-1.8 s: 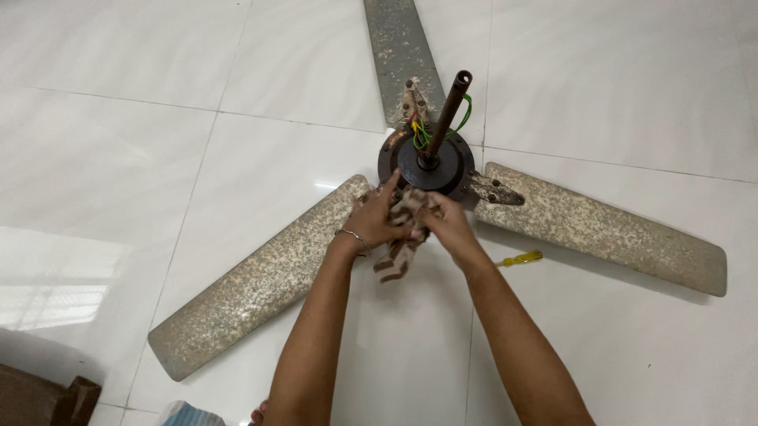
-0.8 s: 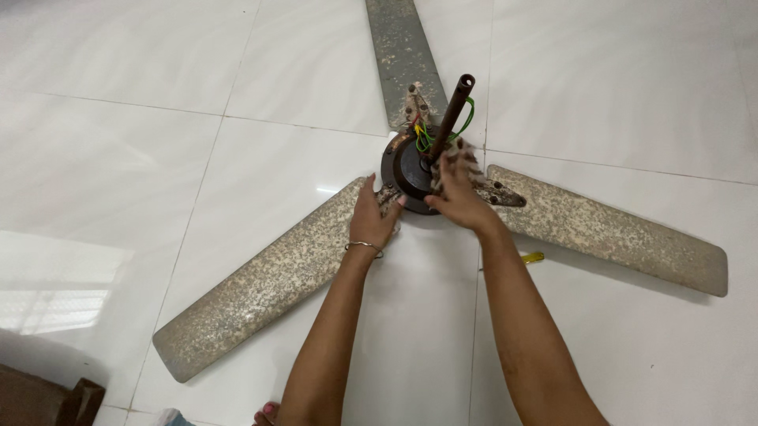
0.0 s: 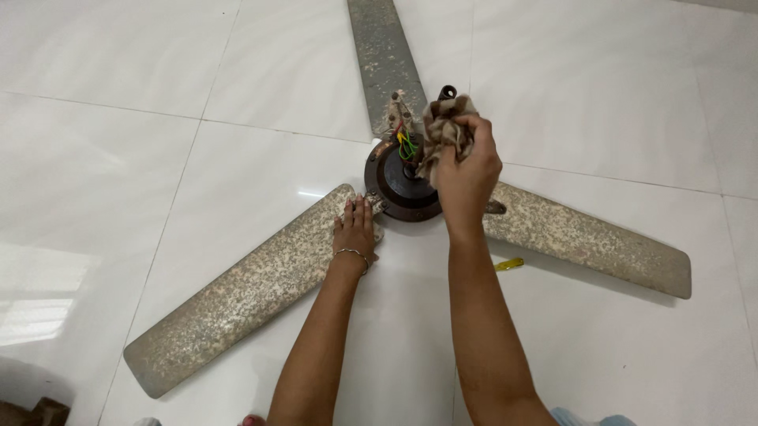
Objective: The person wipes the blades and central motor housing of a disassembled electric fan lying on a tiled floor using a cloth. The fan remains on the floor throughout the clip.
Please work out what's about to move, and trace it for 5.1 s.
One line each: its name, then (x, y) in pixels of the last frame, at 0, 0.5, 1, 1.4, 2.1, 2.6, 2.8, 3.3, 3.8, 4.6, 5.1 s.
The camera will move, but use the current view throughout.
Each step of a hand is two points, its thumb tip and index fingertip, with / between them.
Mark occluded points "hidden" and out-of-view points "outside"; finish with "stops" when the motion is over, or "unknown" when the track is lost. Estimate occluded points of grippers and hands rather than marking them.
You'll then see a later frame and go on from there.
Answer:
brown and beige striped cloth: (444, 133) (425, 131) (423, 170) (431, 199) (457, 239) (411, 161) (417, 194) (442, 242) (416, 177) (425, 238) (423, 152)
green electrical wire: hidden hidden (446, 133) (443, 149) (431, 165) (416, 244) (438, 152) (431, 167) (440, 129) (429, 165) (438, 126)
left hand: (376, 258)/(365, 202) (367, 259)/(365, 207) (366, 247)/(365, 205) (373, 246)/(366, 200) (426, 181)/(437, 199) (420, 195)/(430, 204) (405, 206)/(415, 201) (419, 192)/(427, 200) (412, 223)/(415, 227) (424, 200)/(426, 187) (419, 214)/(421, 213)
right hand: (449, 139)/(460, 116) (429, 108)/(443, 101) (428, 152)/(435, 145) (429, 181)/(436, 172) (444, 228)/(440, 214) (426, 129)/(422, 135) (425, 174)/(426, 176) (458, 217)/(444, 220) (433, 152)/(424, 151) (456, 216)/(444, 210) (431, 143)/(427, 147)

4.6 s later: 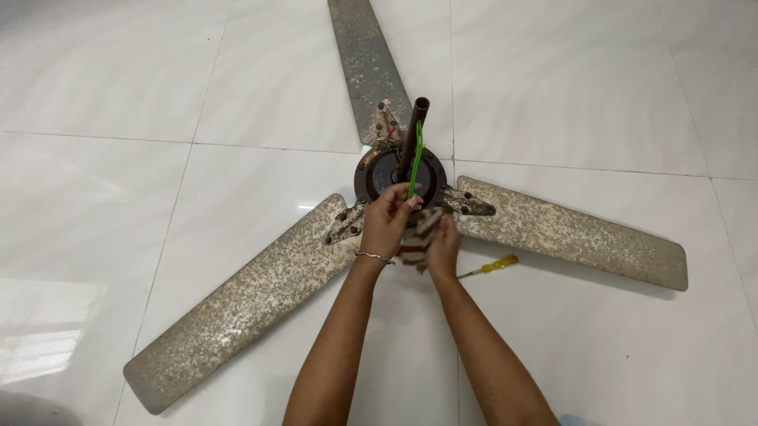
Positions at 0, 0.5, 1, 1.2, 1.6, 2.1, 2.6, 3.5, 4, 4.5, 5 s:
brown and beige striped cloth: (419, 239) (410, 154) (402, 231) (399, 260) (435, 208) (419, 180) (404, 255) (409, 192) (399, 264) (483, 168) (408, 185)
green electrical wire: (416, 166) (422, 127) (415, 158) (412, 162) (417, 160) (400, 159) (413, 170) (415, 147) (406, 176) (409, 183) (422, 137)
left hand: (414, 201)/(416, 188) (412, 216)/(413, 214) (416, 190)/(412, 171) (409, 189)/(411, 178) (410, 190)/(410, 186) (380, 183)/(381, 183) (409, 194)/(415, 199) (404, 218)/(407, 197) (399, 207)/(409, 215) (396, 210)/(397, 226) (388, 217)/(395, 229)
right hand: (448, 215)/(436, 210) (417, 145)/(414, 148) (401, 204)/(407, 199) (397, 231)/(398, 228) (445, 180)/(437, 179) (429, 141)/(423, 147) (407, 224)/(401, 221) (413, 173)/(414, 176) (397, 245)/(400, 230) (477, 156)/(482, 137) (419, 150)/(409, 151)

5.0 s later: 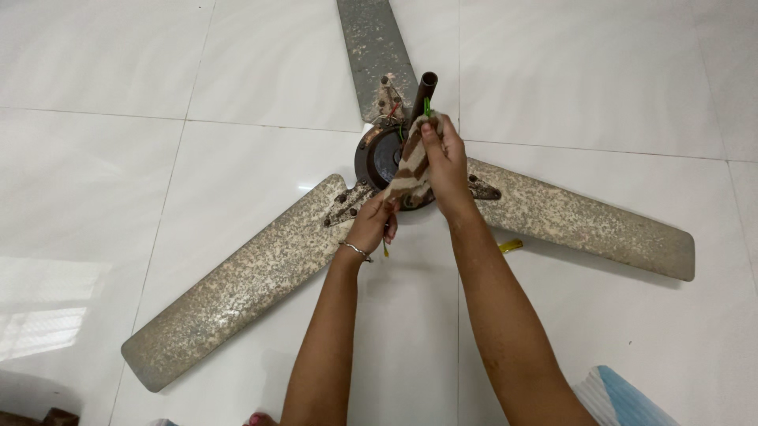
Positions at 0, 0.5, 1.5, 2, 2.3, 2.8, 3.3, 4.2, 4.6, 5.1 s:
brown and beige striped cloth: (413, 163) (403, 245) (426, 154) (433, 120) (447, 162) (444, 180) (366, 170) (390, 123) (374, 152) (415, 177)
green electrical wire: (428, 111) (407, 151) (410, 155) (426, 157) (433, 153) (440, 156) (446, 166) stops
left hand: (392, 197)/(398, 210) (376, 191)/(392, 185) (388, 187)/(391, 204) (401, 179)/(403, 197) (411, 173)/(415, 191) (411, 182)/(413, 199) (359, 171)/(354, 167) (391, 147)/(390, 142) (377, 175)/(376, 177) (394, 150)/(387, 140)
right hand: (425, 125)/(415, 126) (408, 225)/(405, 227) (431, 160)/(426, 147) (424, 123)/(426, 119) (444, 181)/(451, 162) (430, 198)/(445, 179) (377, 188)/(373, 165) (420, 181)/(428, 157) (418, 180)/(424, 155) (428, 185)/(431, 169)

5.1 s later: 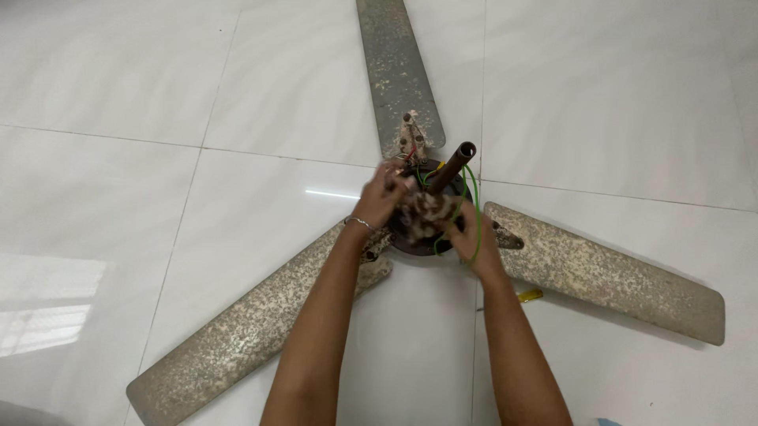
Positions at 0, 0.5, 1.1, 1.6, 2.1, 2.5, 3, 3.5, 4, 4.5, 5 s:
brown and beige striped cloth: (429, 213) (423, 115) (370, 118) (382, 91) (402, 30) (373, 81) (399, 0) (383, 119) (374, 40) outside (369, 100)
three-blade ceiling fan: (426, 206) (426, 206) (422, 187) (420, 180) (422, 172) (427, 177) (430, 195) (422, 168) (431, 192) (433, 205) (409, 162)
left hand: (408, 183)/(400, 168) (407, 163)/(371, 141) (409, 172)/(375, 158) (412, 162)/(367, 152) (412, 161)/(366, 154) (413, 159)/(367, 154) (408, 157)/(363, 155) (410, 157)/(364, 151) (408, 158)/(367, 154) (403, 157)/(360, 152) (385, 148)/(347, 148)
right hand: (443, 223)/(446, 204) (420, 153)/(412, 144) (387, 150)/(373, 137) (397, 114)/(383, 105) (401, 61)/(395, 49) (391, 94)/(379, 97) (394, 19)/(396, 8) (407, 128)/(393, 126) (388, 54)/(380, 47) (401, 12)/outside (406, 110)/(385, 106)

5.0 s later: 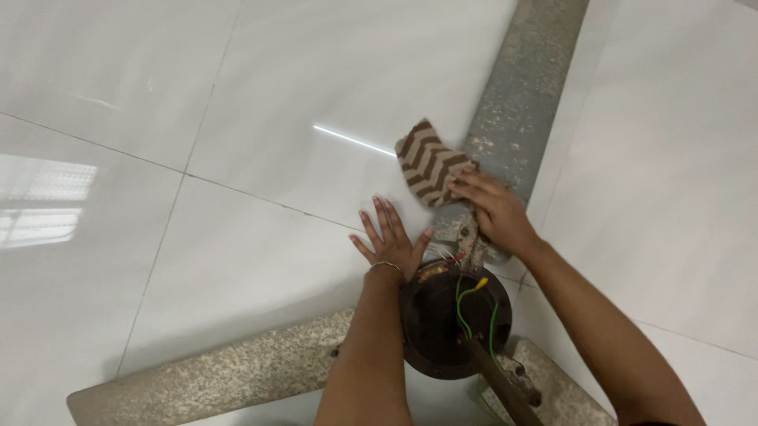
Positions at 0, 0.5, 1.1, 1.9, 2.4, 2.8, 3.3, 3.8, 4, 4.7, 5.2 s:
brown and beige striped cloth: (434, 166) (489, 267) (477, 260) (491, 355) (441, 378) (516, 364) (517, 334) (422, 380) (439, 391) (524, 421) (455, 367)
three-blade ceiling fan: (456, 319) (471, 388) (456, 388) (463, 385) (465, 383) (472, 377) stops
green electrical wire: (493, 331) (493, 331) (493, 331) (493, 331) (493, 331) (493, 331) (493, 331) (494, 274) (497, 292) (475, 356) (501, 320)
left hand: (432, 230)/(386, 202) (446, 244)/(399, 209) (446, 406)/(429, 319) (426, 392)/(420, 314) (420, 379)/(420, 319) (418, 378)/(422, 311) (421, 384)/(422, 312) (478, 390)/(489, 362) outside/(497, 415) outside/(489, 415) outside/(518, 412)
right hand: (476, 196)/(451, 185) (499, 342)/(475, 305) (482, 309)/(477, 281) (470, 398)/(459, 369) (454, 381)/(471, 358) (530, 355)/(533, 340) (493, 351)/(485, 329) (444, 381)/(460, 355) (470, 393)/(472, 373) outside/(556, 397) (452, 371)/(463, 345)

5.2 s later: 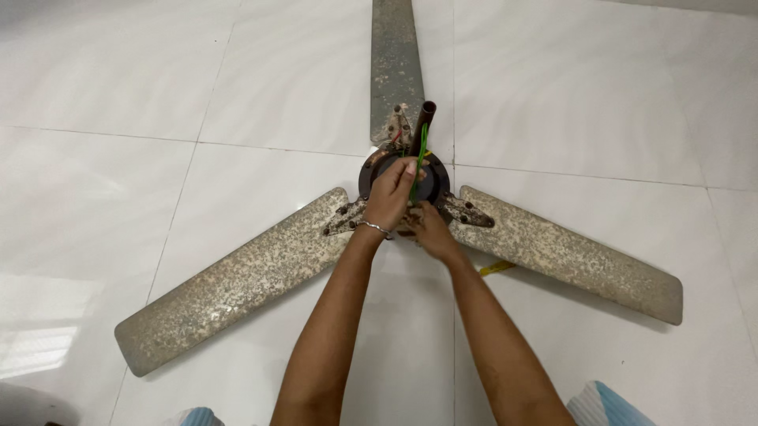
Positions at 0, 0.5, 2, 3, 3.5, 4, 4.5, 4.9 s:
brown and beige striped cloth: (409, 221) (439, 163) (338, 145) (365, 172) (407, 228) (401, 255) (359, 297) (359, 297)
green electrical wire: (419, 163) (422, 148) (425, 171) (425, 171) (425, 171) (425, 171) (425, 171) (434, 167)
left hand: (414, 158)/(425, 158) (409, 174)/(410, 188) (354, 160)/(340, 139) (380, 193)/(377, 191) (401, 238)/(406, 229) (401, 233)/(398, 201) (391, 192)/(398, 204) (417, 201)/(421, 235)
right hand: (405, 219)/(409, 205) (430, 190)/(432, 166) (386, 219)/(404, 180) (393, 229)/(404, 185) (406, 236)/(411, 199) (398, 246)/(400, 227) (454, 215)/(456, 203) (450, 196)/(434, 225)

